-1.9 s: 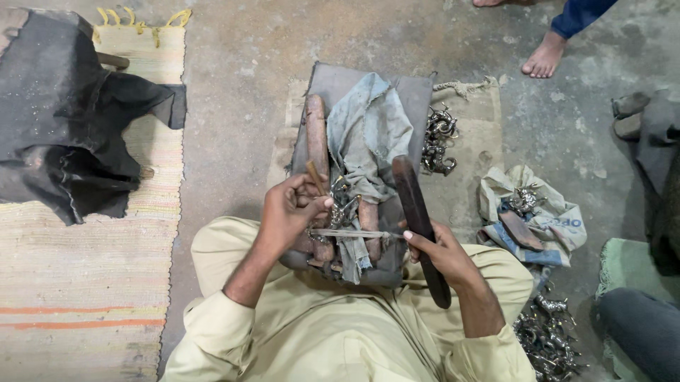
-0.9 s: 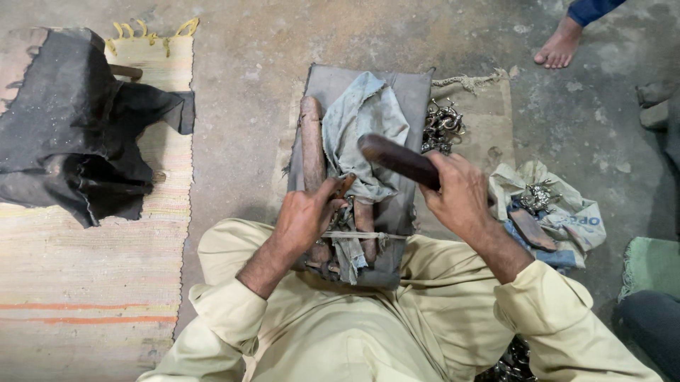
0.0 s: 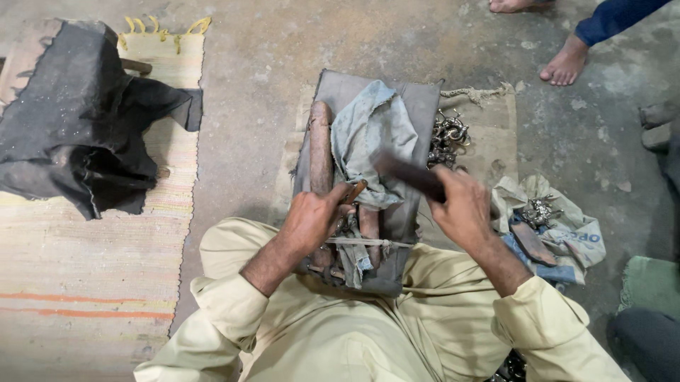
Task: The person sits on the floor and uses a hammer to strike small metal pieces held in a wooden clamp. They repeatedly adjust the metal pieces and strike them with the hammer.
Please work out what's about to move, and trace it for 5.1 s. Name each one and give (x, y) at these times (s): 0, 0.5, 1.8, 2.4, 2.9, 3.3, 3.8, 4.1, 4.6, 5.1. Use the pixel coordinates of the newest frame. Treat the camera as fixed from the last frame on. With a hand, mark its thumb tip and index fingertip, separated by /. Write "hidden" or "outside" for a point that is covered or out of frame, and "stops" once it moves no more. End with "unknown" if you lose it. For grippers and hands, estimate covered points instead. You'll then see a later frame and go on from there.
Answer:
dark wooden striking stick: (433, 186) (438, 195) (413, 247) (439, 248) (428, 251) (441, 252) (425, 264) (432, 247) (445, 247) (442, 246)
small rust-brown chisel: (353, 193) (350, 198) (346, 224) (348, 230) (353, 230) (354, 231) (342, 230) (350, 232) (354, 234) (356, 236)
left hand: (352, 209)/(348, 190) (351, 211)/(346, 191) (337, 234)/(350, 215) (339, 243)/(352, 222) (340, 239)/(357, 219) (331, 240)/(358, 222) (337, 244)/(345, 219) (342, 245)/(351, 223) stops
right hand: (427, 190)/(436, 175) (433, 201)/(434, 179) (398, 252)/(411, 241) (420, 255)/(434, 241) (417, 252)/(430, 243) (420, 255)/(433, 245) (416, 277)/(423, 257) (412, 253)/(426, 246) (421, 257)/(434, 246) (418, 252)/(430, 244)

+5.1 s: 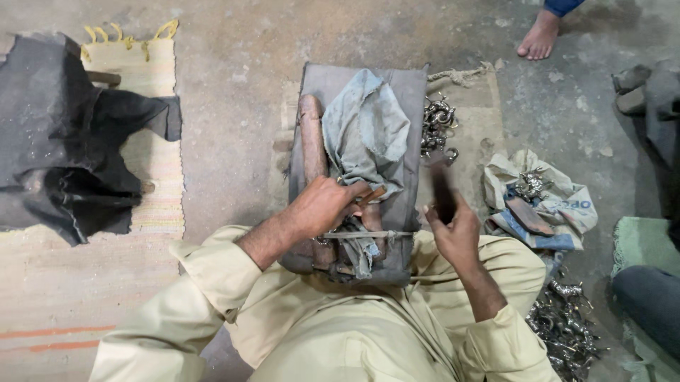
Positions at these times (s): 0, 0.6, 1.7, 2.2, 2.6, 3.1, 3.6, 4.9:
dark wooden striking stick: (445, 202) (445, 204) (442, 191) (442, 189) (449, 195) (438, 202) (419, 223) (376, 199)
small rust-brown chisel: (369, 198) (363, 199) (364, 198) (366, 194) (364, 195) (310, 193) (315, 239) (298, 212)
left hand: (360, 211)/(363, 190) (354, 215)/(358, 195) (350, 212)/(357, 195) (356, 209)/(359, 191) (358, 209)/(357, 191) (325, 198)/(318, 185) (313, 244)/(313, 226) (308, 225)/(308, 196)
right hand: (424, 211)/(434, 201) (429, 216)/(439, 207) (446, 202)/(444, 182) (440, 198)/(441, 179) (445, 202)/(444, 185) (424, 218)/(432, 207) (396, 228)/(402, 224) (347, 222)/(381, 198)

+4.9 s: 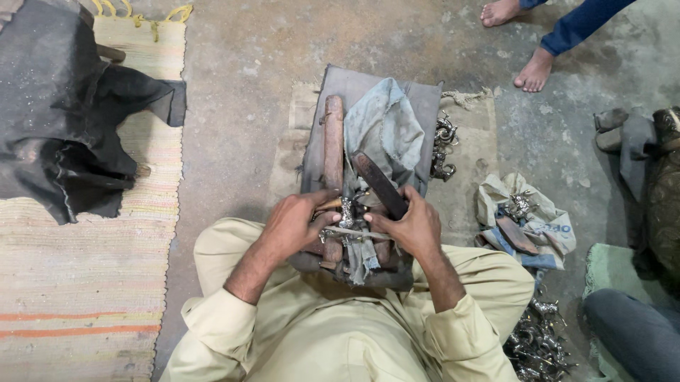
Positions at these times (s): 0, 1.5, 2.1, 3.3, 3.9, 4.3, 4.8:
dark wooden striking stick: (393, 201) (446, 179) (455, 160) (461, 142) (449, 154) (459, 165) (460, 163)
small rust-brown chisel: (328, 205) (374, 200) stops
shiny metal animal figurine: (348, 211) (364, 222) stops
left hand: (337, 217)/(337, 192) (383, 215)/(370, 194) (382, 211)/(370, 192) (382, 212)/(368, 194) (376, 216)/(362, 199) (375, 215)/(359, 200) (375, 216)/(366, 196)
right hand: (367, 218)/(396, 200) (448, 195)/(450, 172) (463, 178)/(455, 160) (465, 170)/(463, 149) (449, 167)/(451, 147) (456, 177)/(446, 154) (458, 177)/(454, 152)

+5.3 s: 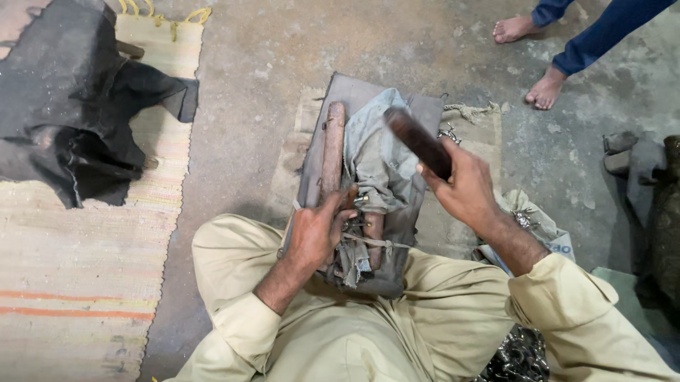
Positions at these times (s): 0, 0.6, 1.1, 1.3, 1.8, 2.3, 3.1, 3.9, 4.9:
dark wooden striking stick: (435, 158) (430, 176) (440, 170) (437, 176) (443, 201) (423, 223) (422, 212) (420, 192) (418, 201)
small rust-brown chisel: (350, 199) (350, 202) (350, 208) (351, 208) (348, 212) (321, 193) (329, 215) (329, 206) (308, 185)
left hand: (349, 211)/(348, 189) (344, 217)/(351, 194) (334, 225)/(348, 200) (332, 227)/(348, 201) (328, 232)/(347, 204) (324, 207)/(322, 188) (325, 225)/(329, 208) (319, 216)/(324, 196) (305, 196)/(311, 175)
right hand: (428, 179)/(428, 158) (426, 188)/(429, 170) (431, 191)/(434, 172) (434, 192)/(434, 173) (438, 203)/(437, 181) (413, 240)/(423, 222) (417, 218)/(408, 191) (421, 199)/(424, 179) (414, 212)/(411, 190)

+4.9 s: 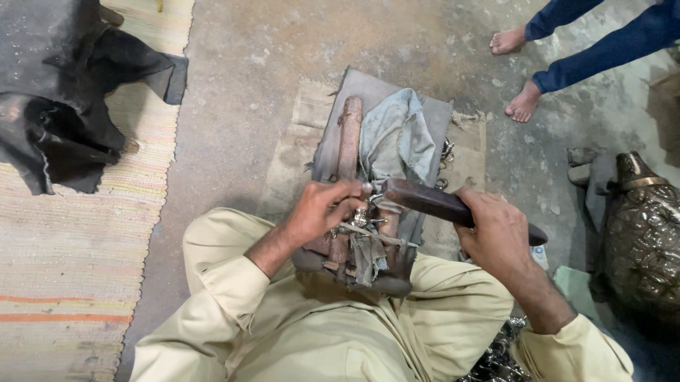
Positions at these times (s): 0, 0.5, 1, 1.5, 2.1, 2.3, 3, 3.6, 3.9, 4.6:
dark wooden striking stick: (462, 210) (488, 196) (470, 197) (448, 195) (477, 157) (480, 149) (481, 135) (481, 139) (479, 146) (469, 126)
small rust-brown chisel: (361, 191) (378, 199) (378, 196) (368, 174) (386, 182) (382, 177) (387, 179) (388, 173) (378, 170) (375, 173)
left hand: (355, 201)/(367, 182) (364, 207)/(381, 188) (358, 206)/(380, 189) (373, 188)/(369, 163) (387, 195)/(381, 179) (386, 192)/(378, 174) (388, 190)/(382, 172) (389, 186)/(385, 167) (386, 183)/(376, 166) (383, 182)/(371, 164)
right hand: (457, 220)/(456, 200) (461, 200)/(477, 193) (471, 207)/(466, 183) (438, 212)/(447, 196) (475, 171)/(469, 147) (476, 161)/(474, 137) (481, 156)/(477, 131) (478, 153)/(477, 127) (474, 161)/(466, 134) (471, 140)/(455, 119)

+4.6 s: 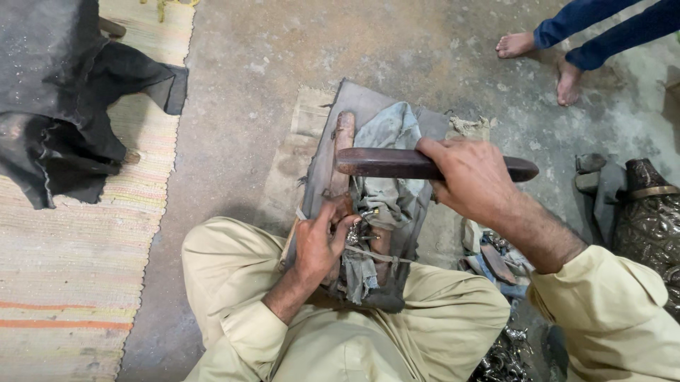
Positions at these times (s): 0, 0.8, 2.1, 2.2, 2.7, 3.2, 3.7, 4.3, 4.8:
dark wooden striking stick: (437, 166) (440, 164) (435, 160) (436, 161) (456, 195) (441, 300) (430, 333) (444, 334) (444, 334)
small rust-brown chisel: (346, 207) (348, 203) (350, 203) (348, 203) (335, 211) (304, 194) (305, 205) hidden hidden
thin grey strap: (369, 255) (369, 255) (369, 255) (369, 255) (369, 255) (369, 255) (369, 255) (350, 250) (337, 234)
left hand: (354, 216)/(342, 199) (355, 216)/(343, 197) (352, 215)/(346, 192) (351, 218)/(345, 193) (343, 222)/(337, 207) (314, 210)/(308, 193) (307, 212)/(316, 208) (342, 195)/(351, 190) (314, 194)/(320, 189)
right hand: (439, 179)/(422, 158) (437, 172)/(423, 153) (438, 175)/(425, 153) (435, 175)/(424, 150) (447, 204)/(437, 183) (424, 288)/(426, 290) (426, 299)/(432, 288) (375, 275)/(389, 259) (376, 270)/(381, 261)

